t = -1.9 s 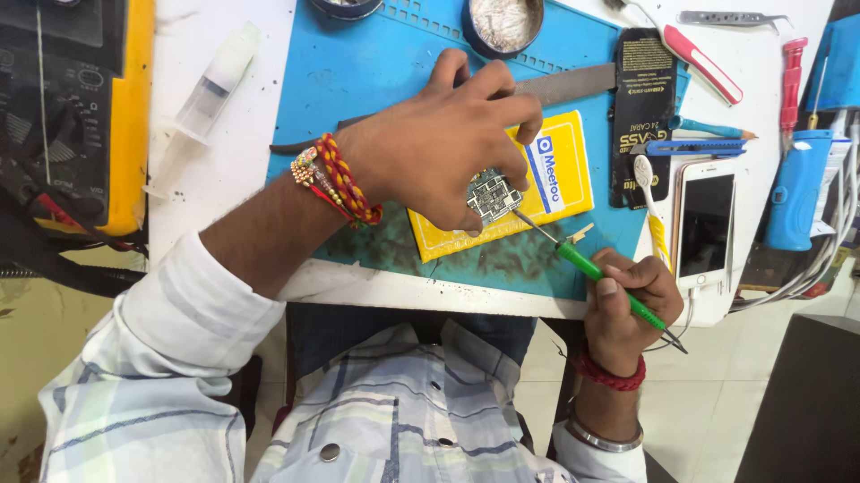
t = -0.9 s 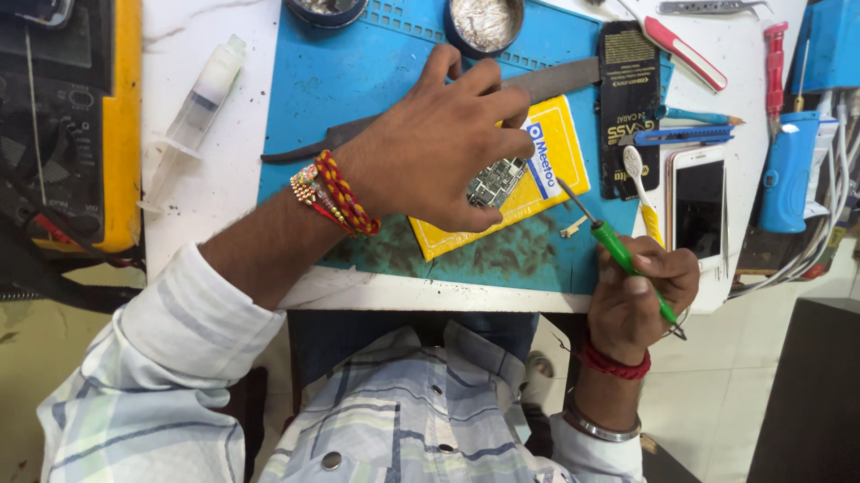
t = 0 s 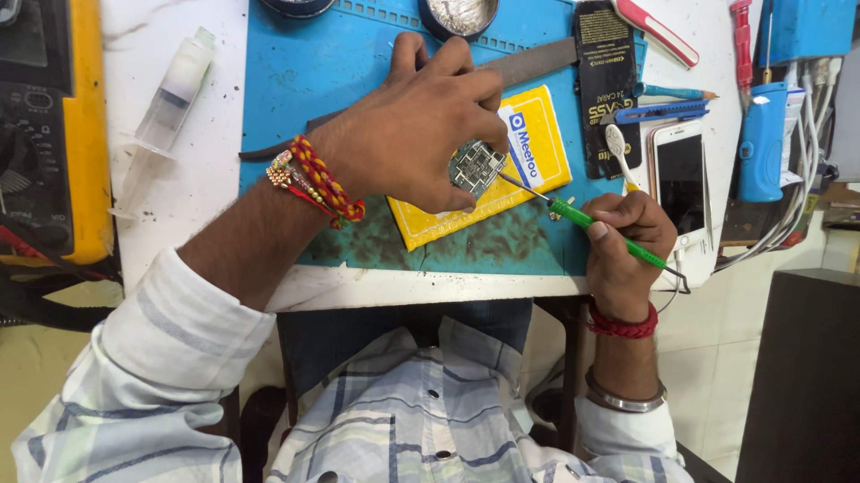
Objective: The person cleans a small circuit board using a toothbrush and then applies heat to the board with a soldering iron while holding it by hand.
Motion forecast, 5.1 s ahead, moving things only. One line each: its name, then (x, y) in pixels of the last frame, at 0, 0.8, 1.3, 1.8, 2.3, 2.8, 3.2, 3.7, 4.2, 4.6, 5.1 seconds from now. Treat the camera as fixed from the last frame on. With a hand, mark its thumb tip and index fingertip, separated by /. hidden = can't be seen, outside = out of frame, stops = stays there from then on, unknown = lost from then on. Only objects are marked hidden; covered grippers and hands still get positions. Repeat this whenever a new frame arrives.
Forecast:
green soldering iron: (595, 227) (595, 229) (594, 229) (594, 230) (590, 237) (589, 237) (591, 236) (607, 237) (614, 240) (599, 236) (595, 230)
small circuit board: (474, 166) (477, 168) (477, 169) (477, 171) (476, 170) (475, 169) (476, 169) (481, 168) (503, 170) (478, 172) (476, 168)
left hand: (458, 209)/(491, 154) (463, 211)/(491, 156) (460, 212)/(490, 160) (463, 212)/(490, 160) (461, 213)/(489, 162) (462, 211)/(489, 159) (464, 210)/(491, 157) (477, 218)/(512, 147) (462, 227)/(518, 146) (473, 221)/(503, 153) (468, 215)/(496, 162)
right hand: (595, 225)/(612, 224) (593, 225)/(606, 225) (592, 226)/(607, 225) (594, 226)/(608, 227) (586, 233)/(600, 236) (585, 232)/(598, 236) (586, 230)/(597, 234) (612, 234)/(624, 234) (620, 238)/(630, 236) (599, 233)/(609, 231) (593, 227)/(605, 227)

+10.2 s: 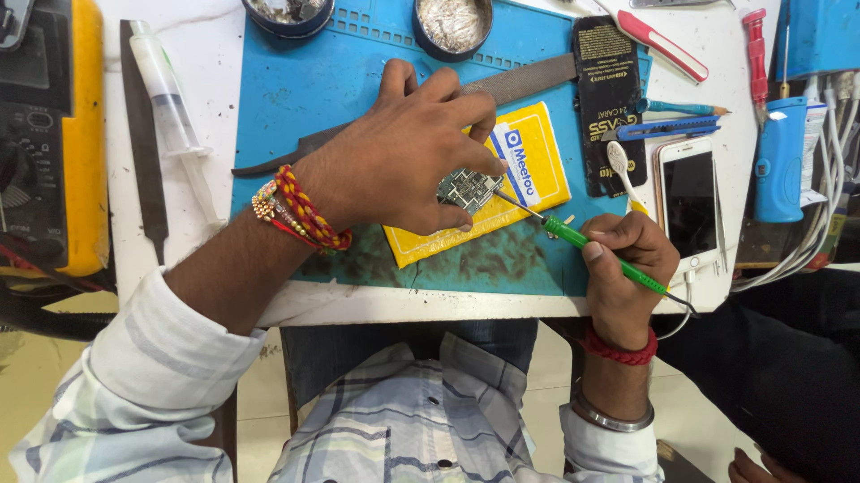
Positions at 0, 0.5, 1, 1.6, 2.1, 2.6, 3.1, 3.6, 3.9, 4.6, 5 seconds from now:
green soldering iron: (593, 248) (593, 244) (593, 244) (618, 262) (622, 253) (605, 247) (599, 242) stops
right hand: (589, 243)/(603, 244) (593, 240)/(608, 241) (590, 240)/(605, 242) (629, 263)/(640, 260) (634, 261)/(651, 253) (610, 244)/(625, 253) (601, 237)/(613, 247) stops

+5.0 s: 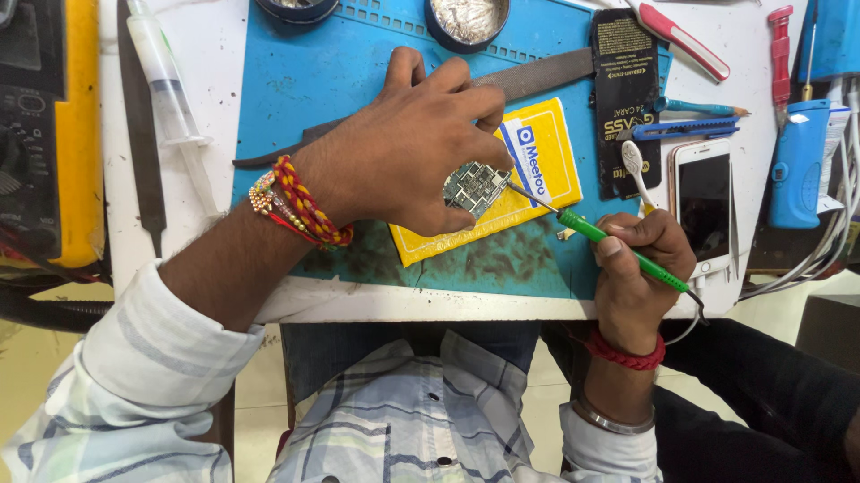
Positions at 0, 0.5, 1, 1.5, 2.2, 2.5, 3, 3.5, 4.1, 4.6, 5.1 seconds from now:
left hand: (465, 226)/(497, 177) (463, 227)/(497, 175) (463, 228)/(498, 176) (463, 226)/(494, 178) (462, 226)/(493, 178) (463, 227)/(495, 176) (463, 227)/(494, 174) (463, 228)/(495, 176) (465, 227)/(495, 174) (484, 218)/(509, 159) (475, 219)/(502, 164)

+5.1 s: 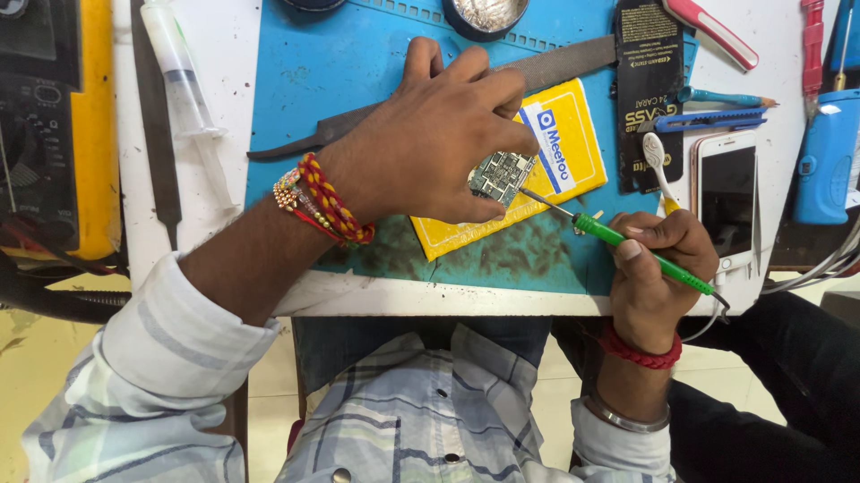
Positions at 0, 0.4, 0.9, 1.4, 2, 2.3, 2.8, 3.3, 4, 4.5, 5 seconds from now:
left hand: (493, 215)/(522, 158) (493, 215)/(521, 159) (493, 217)/(521, 159) (495, 215)/(524, 157) (493, 215)/(520, 160) (494, 215)/(523, 157) (493, 217)/(521, 159) (491, 217)/(519, 161) (484, 225)/(525, 153) (489, 229)/(521, 172) (489, 225)/(520, 180)

